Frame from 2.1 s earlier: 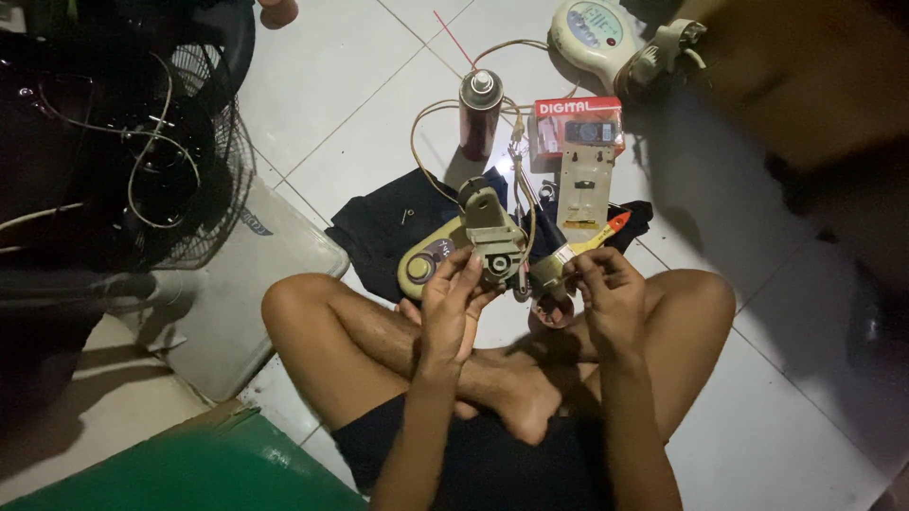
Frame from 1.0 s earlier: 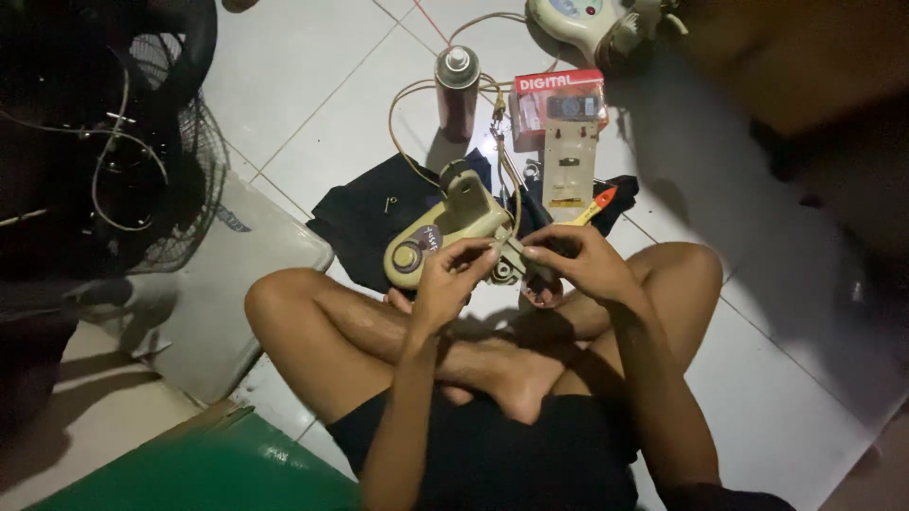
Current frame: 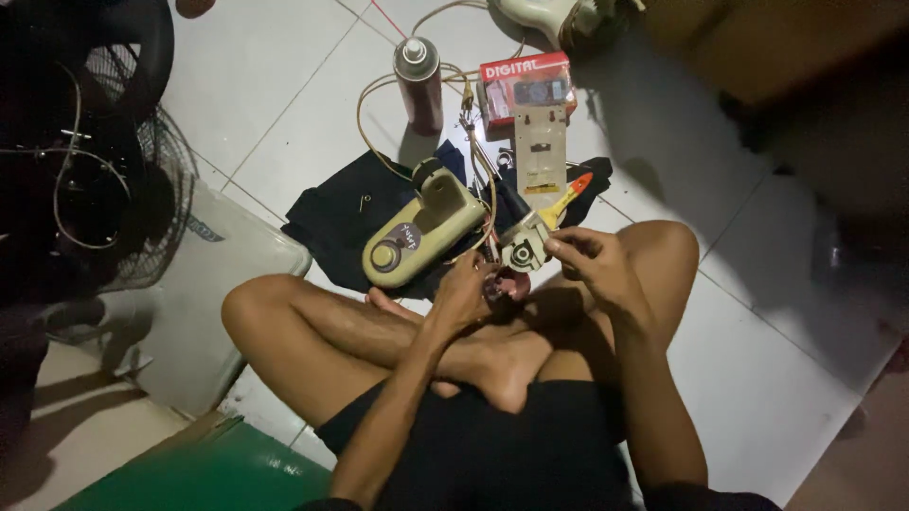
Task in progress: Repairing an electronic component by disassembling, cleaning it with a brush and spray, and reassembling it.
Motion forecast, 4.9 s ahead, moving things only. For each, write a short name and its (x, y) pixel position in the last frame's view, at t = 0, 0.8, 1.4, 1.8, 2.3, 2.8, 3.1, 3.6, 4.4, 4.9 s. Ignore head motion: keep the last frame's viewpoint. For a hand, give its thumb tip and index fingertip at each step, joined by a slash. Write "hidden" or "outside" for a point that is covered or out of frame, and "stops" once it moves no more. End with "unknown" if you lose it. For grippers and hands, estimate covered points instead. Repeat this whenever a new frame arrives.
beige plastic gearbox housing: (524, 246) (519, 267) (535, 266) (535, 251) (528, 245) (533, 209) (521, 212) (492, 243) (348, 249) (400, 248)
small red cup of screws: (506, 288) (495, 281) (491, 269) (489, 258) (488, 250) (490, 283) (487, 289) (474, 288) stops
left hand: (496, 302)/(495, 271) (500, 317)/(479, 258) (500, 307)/(476, 245) (507, 289)/(482, 229) (510, 272)/(474, 222) (490, 310)/(472, 265) (482, 309)/(472, 270) (473, 250)/(478, 231) (339, 250)/(337, 245) (395, 244)/(386, 240)
right hand: (548, 244)/(546, 239) (545, 276)/(543, 253) (573, 288)/(569, 243) (556, 270)/(561, 245) (562, 254)/(556, 248) (562, 225)/(556, 220) (553, 217)/(546, 215) (518, 240)/(515, 227) (513, 236)/(509, 221) (502, 192)/(500, 191)

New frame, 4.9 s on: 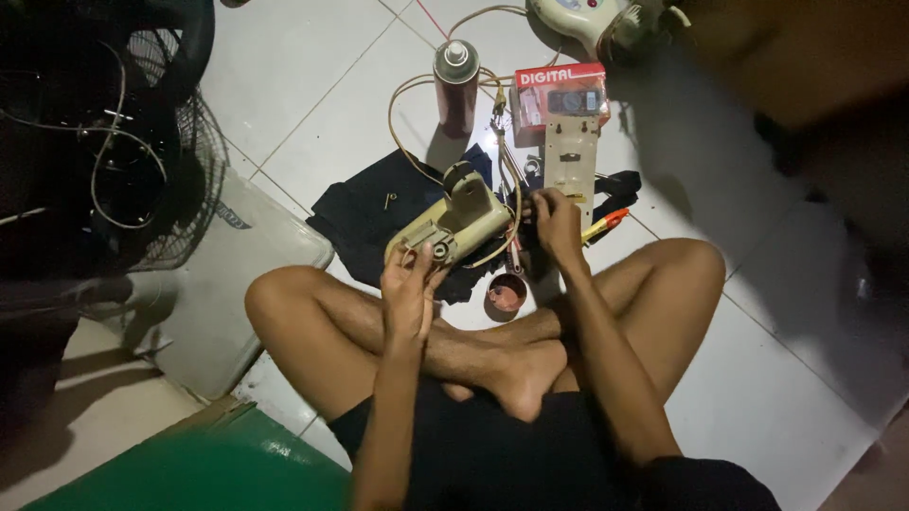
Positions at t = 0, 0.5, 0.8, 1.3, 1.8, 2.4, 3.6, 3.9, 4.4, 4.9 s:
beige plastic gearbox housing: (430, 248) (387, 249) (399, 254) (460, 242) (446, 254) (463, 254) (492, 268) (490, 267) (489, 268) (476, 265)
small black rag: (619, 189) (619, 189) (614, 185) (685, 175) (619, 196) stops
left hand: (427, 244)/(417, 240) (366, 246)/(371, 239) (381, 242)/(384, 230) (431, 253)/(443, 229) (453, 276)/(444, 238) (476, 278)/(456, 246) (493, 290)/(479, 261) (495, 290)/(478, 259) (492, 288)/(475, 262) (471, 275)/(470, 259)
right hand: (532, 198)/(530, 197) (559, 203)/(558, 186) (606, 192)/(624, 164) (719, 177)/(723, 178) (617, 208)/(631, 197) (570, 223)/(574, 214) (557, 228)/(560, 214) stops

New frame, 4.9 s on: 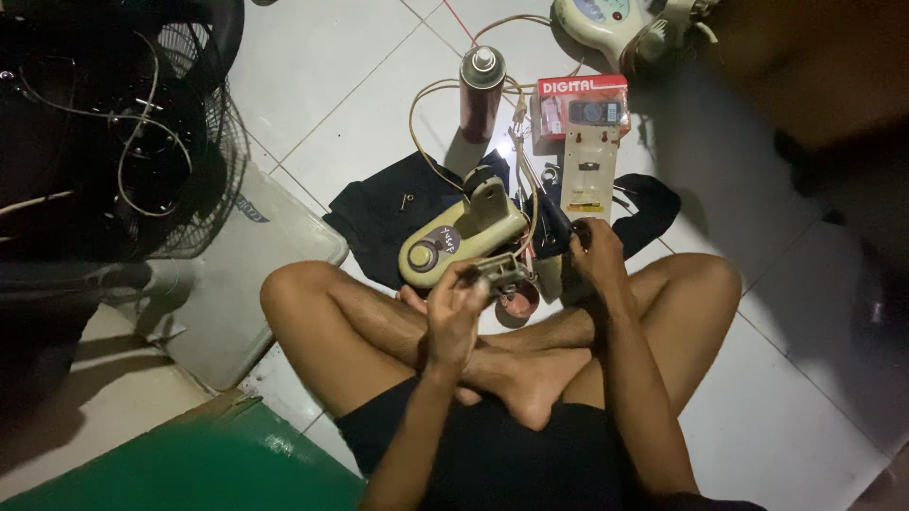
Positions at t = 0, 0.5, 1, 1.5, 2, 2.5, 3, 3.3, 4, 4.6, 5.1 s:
beige plastic gearbox housing: (494, 273) (481, 270) (469, 269) (460, 266) (482, 261) (493, 240) (493, 242) stops
spray can with red straw: (481, 88) (481, 88) (482, 84) (666, 36) (623, 367) (591, 368) (592, 363) (595, 361) (603, 360) (600, 353) (600, 349)
left hand: (488, 283)/(488, 266) (444, 273)/(478, 242) (433, 255)/(469, 239) (431, 247)/(466, 240) (458, 247)/(483, 235) (462, 235)/(484, 220) (467, 232)/(489, 216) (468, 233)/(490, 220) (467, 234)/(487, 218) (468, 237)/(484, 218) (469, 234)/(477, 222)
right hand: (573, 239)/(576, 225) (509, 127)/(559, 60) (474, 120)/(492, 59) (628, 45)/outside (580, 384)/(623, 326) (551, 375)/(591, 324) (554, 371)/(590, 321) (556, 367)/(594, 318) (566, 374)/(606, 318) (561, 361)/(603, 311) (561, 353)/(603, 308)

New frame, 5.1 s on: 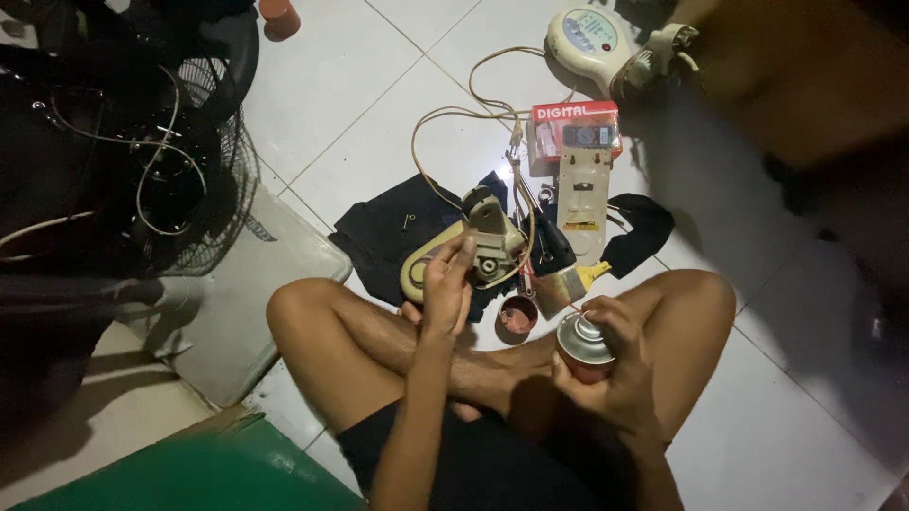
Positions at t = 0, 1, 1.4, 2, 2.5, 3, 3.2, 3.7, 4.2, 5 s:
left hand: (467, 247)/(476, 235) (481, 256)/(472, 224) (503, 277)/(490, 241) (490, 273)/(485, 247) (493, 278)/(490, 246) (505, 282)/(472, 233) (508, 282)/(478, 234) (505, 279)/(481, 236) (508, 280)/(485, 238) (475, 249)/(470, 242)
right hand: (557, 361)/(594, 314) (554, 352)/(586, 303) (560, 351)/(594, 303) (548, 351)/(577, 298) (551, 345)/(584, 300) (569, 357)/(607, 302) (561, 371)/(598, 312) (556, 355)/(585, 304) (555, 356)/(586, 304) (543, 355)/(574, 305)

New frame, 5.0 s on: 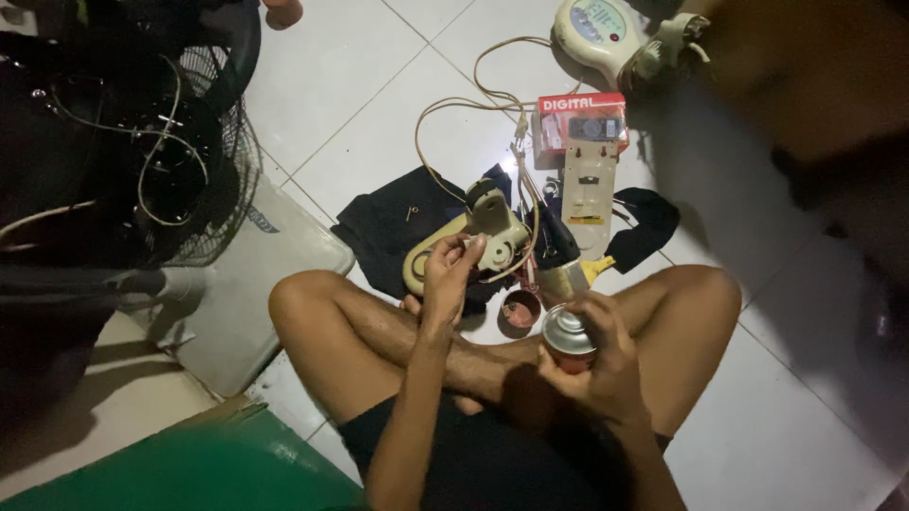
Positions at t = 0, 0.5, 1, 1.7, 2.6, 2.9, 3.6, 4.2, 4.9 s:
spray can with red straw: (571, 339) (585, 330) (576, 335) (582, 324) (573, 328) (574, 327) (571, 323) (583, 307) (477, 110)
left hand: (476, 245)/(471, 237) (469, 234)/(461, 238) (467, 239)/(472, 238) (474, 243)/(468, 246) (491, 259)/(472, 240) (492, 268)/(475, 242) (487, 267)/(469, 245) (474, 252)/(459, 249) (465, 262)/(467, 253)
right hand: (544, 352)/(576, 302) (555, 335)/(591, 295) (547, 346)/(579, 300) (554, 337)/(588, 293) (546, 339)/(574, 295) (549, 340)/(580, 297) (546, 336)/(577, 292) (558, 322)/(589, 274) (467, 136)/(483, 54)

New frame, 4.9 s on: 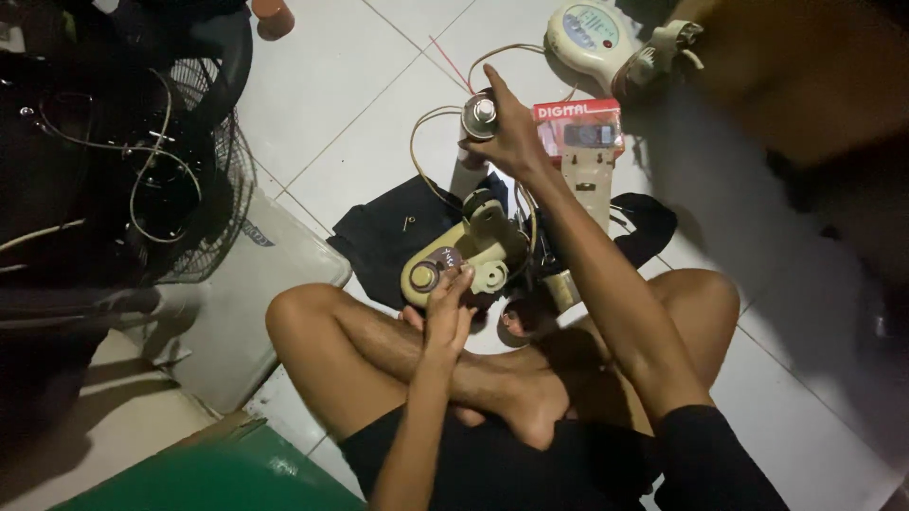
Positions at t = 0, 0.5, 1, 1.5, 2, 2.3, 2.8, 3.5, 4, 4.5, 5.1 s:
beige plastic gearbox housing: (487, 275) (487, 283) (491, 279) (496, 278) (483, 267) (491, 273) (505, 275) (493, 265) (490, 266) (491, 267) (512, 282)
small black rag: (649, 227) (649, 227) (643, 243) (545, 266) (507, 276) (517, 255) (534, 242) (532, 260) (512, 278) (552, 254) (565, 279)
left hand: (467, 275)/(469, 266) (464, 276)/(478, 264) (468, 266)/(472, 261) (493, 262)/(489, 257) (487, 271)/(479, 254) (491, 274)/(480, 256) (496, 274)/(488, 255) (488, 261)/(482, 250) (477, 262)/(475, 252) (465, 261)/(464, 252) (498, 270)/(497, 257)
right hand: (468, 147)/(485, 65) (454, 146)/(482, 70) (667, 220)/(680, 219) (572, 253)/(575, 232) (514, 283)/(508, 272) (531, 250)/(524, 233) (530, 247)/(533, 239) (537, 266)/(540, 257) (508, 292)/(507, 279) (562, 249)/(563, 245) (553, 270)/(542, 260)

